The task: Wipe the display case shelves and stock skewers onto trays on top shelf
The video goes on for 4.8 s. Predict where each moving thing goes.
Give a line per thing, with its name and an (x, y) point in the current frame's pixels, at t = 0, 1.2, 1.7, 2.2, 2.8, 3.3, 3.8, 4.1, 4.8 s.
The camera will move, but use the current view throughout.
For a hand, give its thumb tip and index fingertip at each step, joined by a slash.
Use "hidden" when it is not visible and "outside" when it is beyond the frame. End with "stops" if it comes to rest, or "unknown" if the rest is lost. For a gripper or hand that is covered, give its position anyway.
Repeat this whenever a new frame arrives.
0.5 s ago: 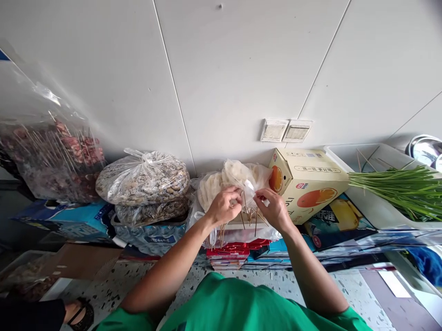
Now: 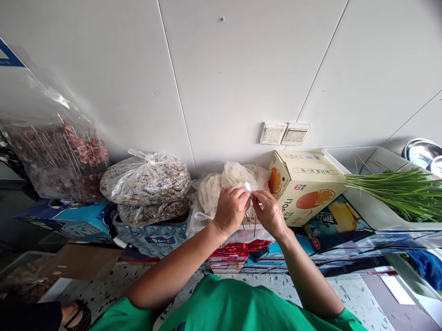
translucent plastic bag: (244, 182) (248, 186) (251, 189) (246, 191) stops
left hand: (250, 196)/(250, 198) (252, 186)/(253, 179) (239, 180)/(247, 178) (217, 192)/(221, 167) (214, 218)/(211, 220) (200, 211)/(198, 216) (202, 193)/(201, 196) (202, 195)/(200, 192) (190, 204)/(197, 199)
right hand: (254, 198)/(248, 194) (261, 199)/(261, 199) (283, 198)/(284, 198) (292, 219)/(299, 208) (219, 221)/(217, 223) (223, 217)/(221, 221) (214, 216)/(217, 219) (222, 201)/(223, 214) (230, 213)/(226, 210)

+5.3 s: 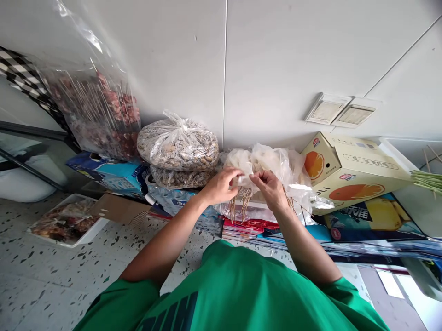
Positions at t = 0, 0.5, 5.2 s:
left hand: (237, 186)/(245, 177) (230, 177)/(233, 174) unknown
right hand: (253, 176)/(255, 180) (260, 185)/(258, 186) unknown

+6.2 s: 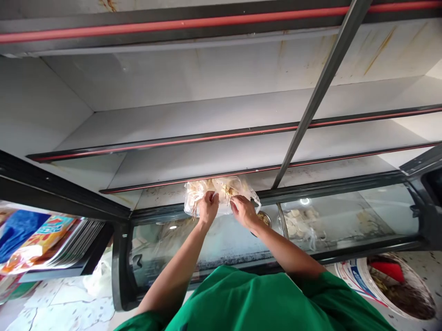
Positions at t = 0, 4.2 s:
translucent plastic bag: (233, 190) (230, 208)
bunch of flat pale food skewers: (231, 188) (222, 209)
left hand: (217, 195)/(216, 198) (202, 197)/(217, 196)

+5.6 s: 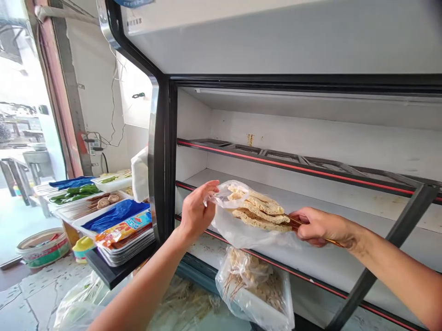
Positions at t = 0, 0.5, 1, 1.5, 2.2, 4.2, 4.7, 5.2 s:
translucent plastic bag: (249, 222) (226, 240) (221, 282) (237, 253) (238, 186) (210, 214) (210, 222) (206, 226)
bunch of flat pale food skewers: (261, 211) (257, 212) (254, 214) (261, 197) (229, 116) (240, 144) (242, 145) (238, 143)
left hand: (211, 203)/(217, 188) (207, 202)/(217, 195) (214, 203)/(216, 201) (223, 190)/(221, 187) (218, 161)/(221, 156) (205, 197)/(206, 204) (203, 207)/(205, 214) (197, 205)/(201, 213)

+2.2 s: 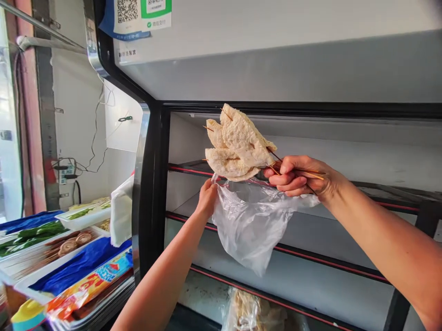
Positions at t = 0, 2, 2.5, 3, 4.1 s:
translucent plastic bag: (250, 221) (217, 259) (218, 271) (213, 277) outside
bunch of flat pale food skewers: (239, 145) (241, 168) (244, 168) (241, 166) hidden
left hand: (221, 188)/(223, 182) (209, 236)/(211, 244) (208, 250)/(210, 258) (200, 248)/(204, 257) outside
right hand: (283, 177)/(278, 175) (247, 173)/(250, 172) (260, 173)/(261, 174) (245, 164)/(248, 164) outside

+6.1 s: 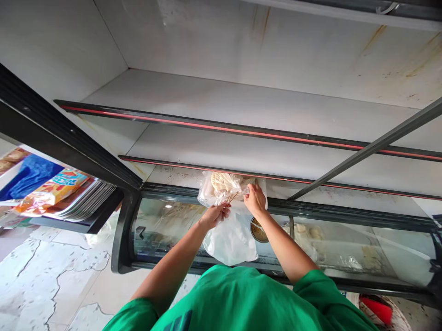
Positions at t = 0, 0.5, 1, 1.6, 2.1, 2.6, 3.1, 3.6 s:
translucent plastic bag: (229, 239) (210, 224) (192, 209) (196, 203) (207, 206) (204, 204) (193, 198) (203, 212)
plastic bag of pale round skewers: (221, 188) (220, 189) (223, 186) (230, 185) (229, 185) stops
right hand: (248, 195)/(246, 189) (238, 194)/(237, 195) (235, 195)/(231, 193) (237, 191)/(233, 189) (234, 192)/(232, 196) (234, 197)/(232, 185) (235, 194)/(239, 196) (269, 191)/(271, 196)

